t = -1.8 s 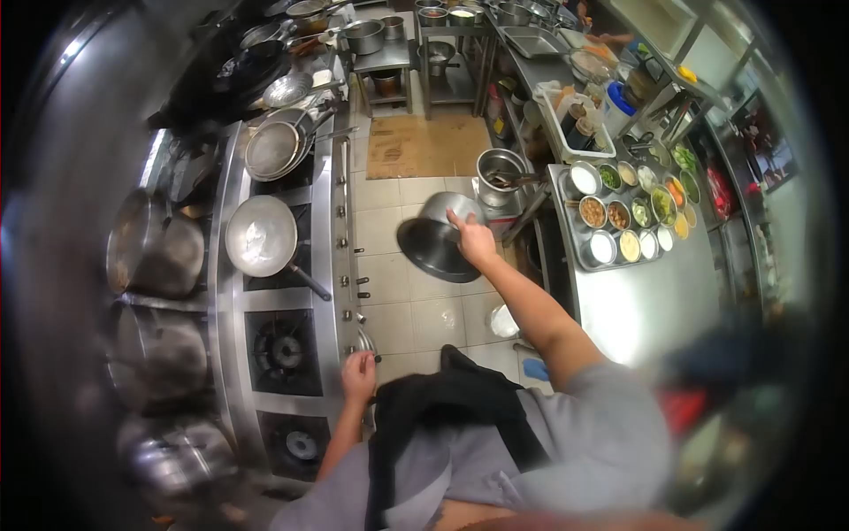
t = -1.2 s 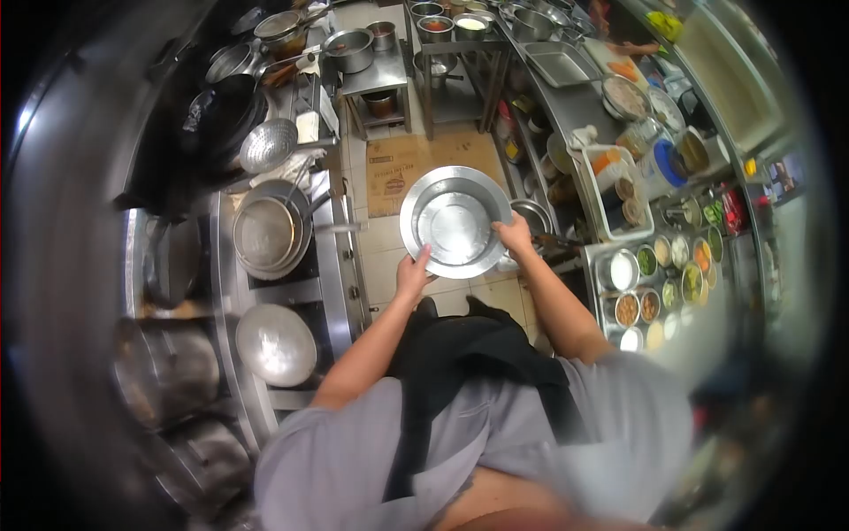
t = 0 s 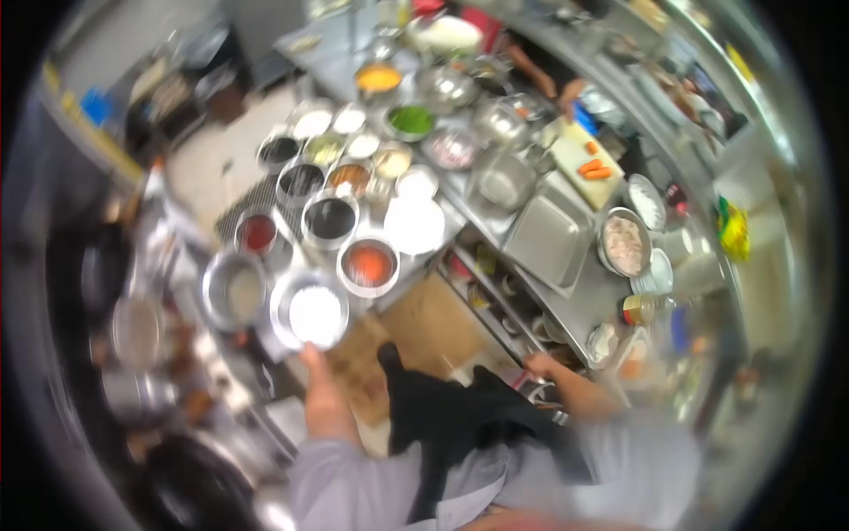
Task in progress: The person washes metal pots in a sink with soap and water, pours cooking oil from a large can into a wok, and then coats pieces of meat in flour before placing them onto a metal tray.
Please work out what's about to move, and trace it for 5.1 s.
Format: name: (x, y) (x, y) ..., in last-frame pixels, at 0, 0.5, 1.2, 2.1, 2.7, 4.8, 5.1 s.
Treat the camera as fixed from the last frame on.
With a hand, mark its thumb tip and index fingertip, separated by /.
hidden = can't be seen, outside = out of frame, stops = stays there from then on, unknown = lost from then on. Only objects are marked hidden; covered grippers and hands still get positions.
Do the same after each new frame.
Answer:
empty wide-rimmed steel pot: (309, 312) (302, 293) (302, 293) (302, 293) (302, 293) hidden hidden
white cloth: (602, 341) (602, 341) (604, 334) (598, 315) hidden (600, 334) (600, 334)
left hand: (308, 337)/(304, 332) (303, 323)/(313, 332) (423, 341)/(419, 344) (614, 283)/(615, 297) (593, 260)/(598, 270) (422, 365)/(424, 354) (456, 356)/(444, 350)
right hand: (525, 369)/(523, 366) (512, 381)/(515, 378) (601, 334)/(619, 331) (617, 313)/(633, 302) (578, 276)/(601, 262) (536, 423)/(528, 433) (514, 419)/(510, 419)

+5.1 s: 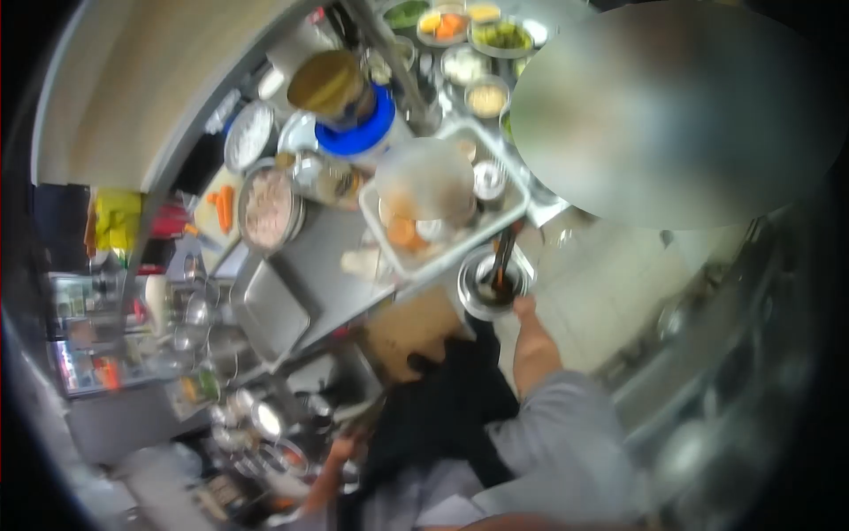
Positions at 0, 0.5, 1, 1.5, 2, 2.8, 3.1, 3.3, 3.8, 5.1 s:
steel pot holding utensils: (495, 281) (459, 330) (428, 343) (444, 321) (443, 324) (443, 324) (443, 324) (443, 324) (443, 324) hidden
large soya oil can: hidden (502, 269) (502, 269) (502, 269) (504, 270) (506, 271) (510, 273) (515, 276) (498, 285) outside
left hand: (359, 429)/(360, 427) (358, 411)/(358, 408) (385, 303)/(367, 275) (381, 298)/(364, 272) (384, 303)/(361, 271) (384, 303)/(364, 272) (384, 303)/(364, 271) (382, 303)/(364, 272) (382, 307)/(366, 275) (502, 486)/(501, 483)
right hand: (515, 298)/(514, 301) (489, 339)/(489, 332) (447, 348)/(453, 335) (461, 320)/(464, 319) (505, 261)/(501, 262) (499, 270)/(500, 271) (505, 262)/(503, 260) (507, 259)/(504, 257) (511, 287)/(508, 285) unknown

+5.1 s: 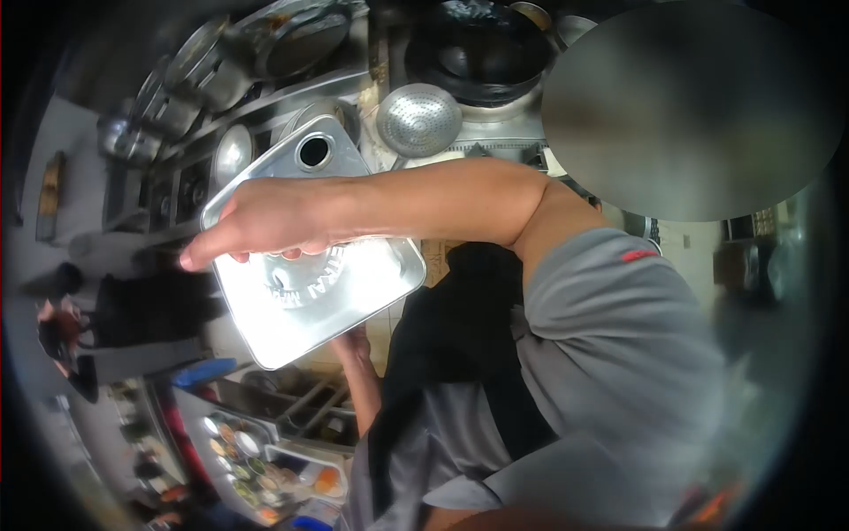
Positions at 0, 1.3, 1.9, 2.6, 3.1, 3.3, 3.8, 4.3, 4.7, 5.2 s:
large soya oil can: (313, 246) (392, 103) (400, 99) (397, 113) (402, 103) stops
left hand: (325, 313)/(334, 303) (324, 176)/(330, 177) (320, 160)/(325, 163) (293, 173)/(300, 177) (296, 150)/(307, 155) (297, 148)/(305, 154) (281, 152)/(294, 167) (284, 143)/(299, 156) (281, 148)/(297, 161) (278, 151)/(295, 165)
right hand: (192, 268)/(255, 260) outside/(442, 5) outside/(455, 2) outside/(436, 9) outside/(444, 8) outside/(441, 11) outside/(445, 3) outside/(458, 8) outside/(460, 7) outside/(441, 11)

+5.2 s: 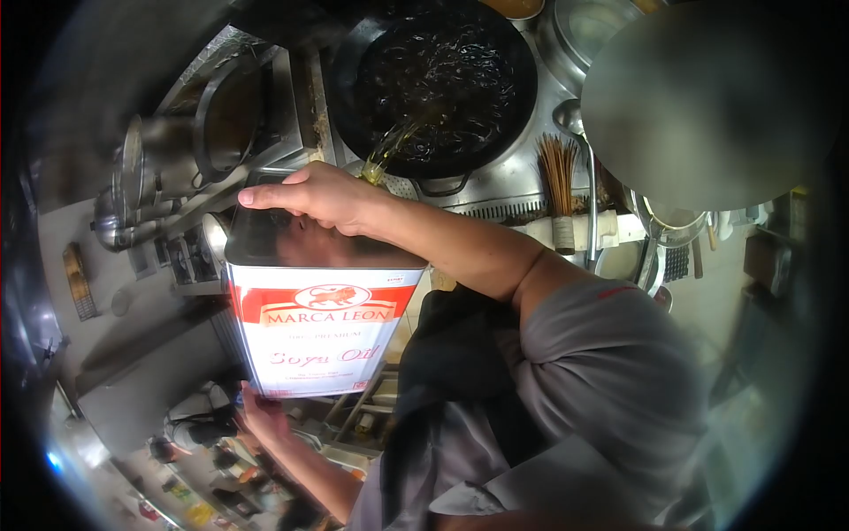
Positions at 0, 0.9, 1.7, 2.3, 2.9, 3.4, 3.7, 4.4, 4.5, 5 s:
large soya oil can: (325, 279) (309, 266) (317, 260) (306, 260) (284, 374) (316, 419) (340, 408) (376, 375) (378, 374) (372, 369)
left hand: (240, 386)/(256, 387) (265, 368)/(285, 357) (266, 361)/(285, 351) (291, 345)/(314, 332) (311, 400)/(324, 380) (350, 428)/(353, 419) (380, 464)/(384, 471) (398, 454)/(398, 471) (399, 453)/(398, 472) (407, 458)/(411, 478)
right hand: (249, 200)/(290, 222) (200, 253)/(261, 245) (215, 226)/(283, 228) (173, 342)/(238, 312) (203, 466)/(220, 462) (264, 470)/(279, 469) (323, 424)/(328, 420) (372, 389)/(380, 381) (376, 388)/(382, 380) (426, 342)/(424, 337)

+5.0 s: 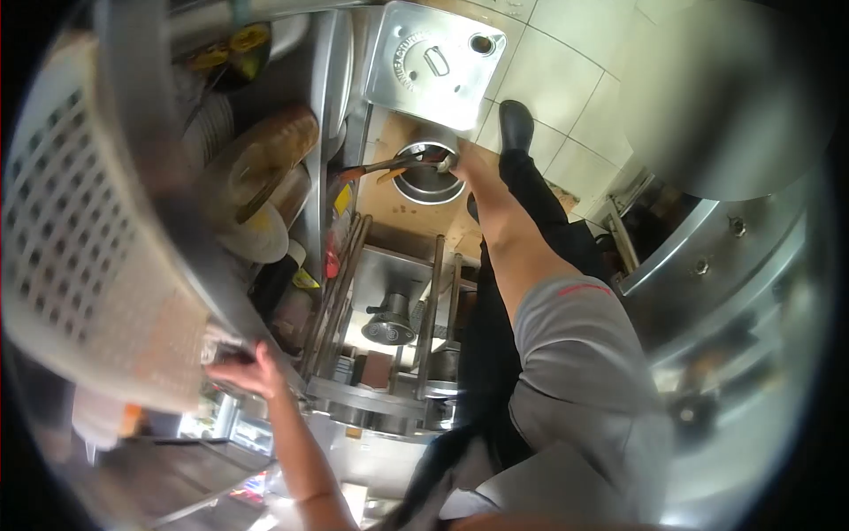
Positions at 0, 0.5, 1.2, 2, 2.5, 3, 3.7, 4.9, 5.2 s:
steel pot holding utensils: (428, 173) (448, 196) (518, 189) (418, 117) (467, 180) (467, 180) hidden hidden hidden
left hand: (259, 340)/(204, 354) (262, 340)/(202, 346) (259, 352)/(201, 363) (261, 352)/(201, 363) (370, 428)/(358, 407) (492, 285)/(489, 261) (540, 404)/(547, 388) (511, 434)/(511, 427) (539, 450)/(540, 439)
right hand: (455, 161)/(460, 150) (472, 180)/(474, 171) (586, 173)/(581, 152) (494, 110)/(514, 103) (560, 277)/(556, 269) (534, 373)/(532, 370) (512, 374)/(513, 361) (478, 391)/(471, 380) (485, 429)/(480, 418)

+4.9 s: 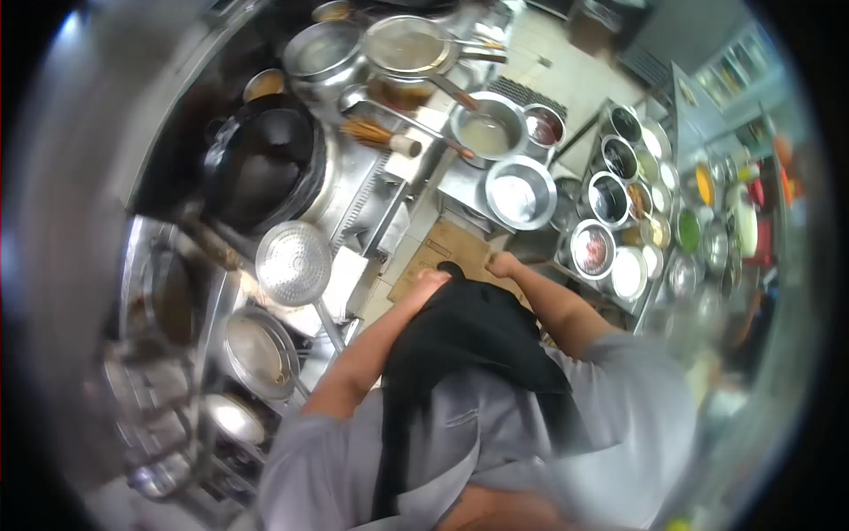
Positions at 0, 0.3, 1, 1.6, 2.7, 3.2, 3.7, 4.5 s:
mesh strainer with wooden handle: (406, 46) (406, 46) (406, 46) outside (382, 36) (406, 48) stops
left hand: (451, 290)/(451, 281) (412, 288)/(413, 284) (390, 310)/(398, 305) (400, 307)/(401, 303) (360, 347)/(352, 332) (304, 170)/(296, 168) (307, 173)/(308, 174) (472, 264)/(472, 256)
right hand: (485, 267)/(492, 264) (482, 273)/(486, 271) (449, 80)/(441, 83) outside (457, 64)/(458, 77) (469, 86)/(486, 105) (495, 76)/(509, 82) (535, 336)/(542, 338)

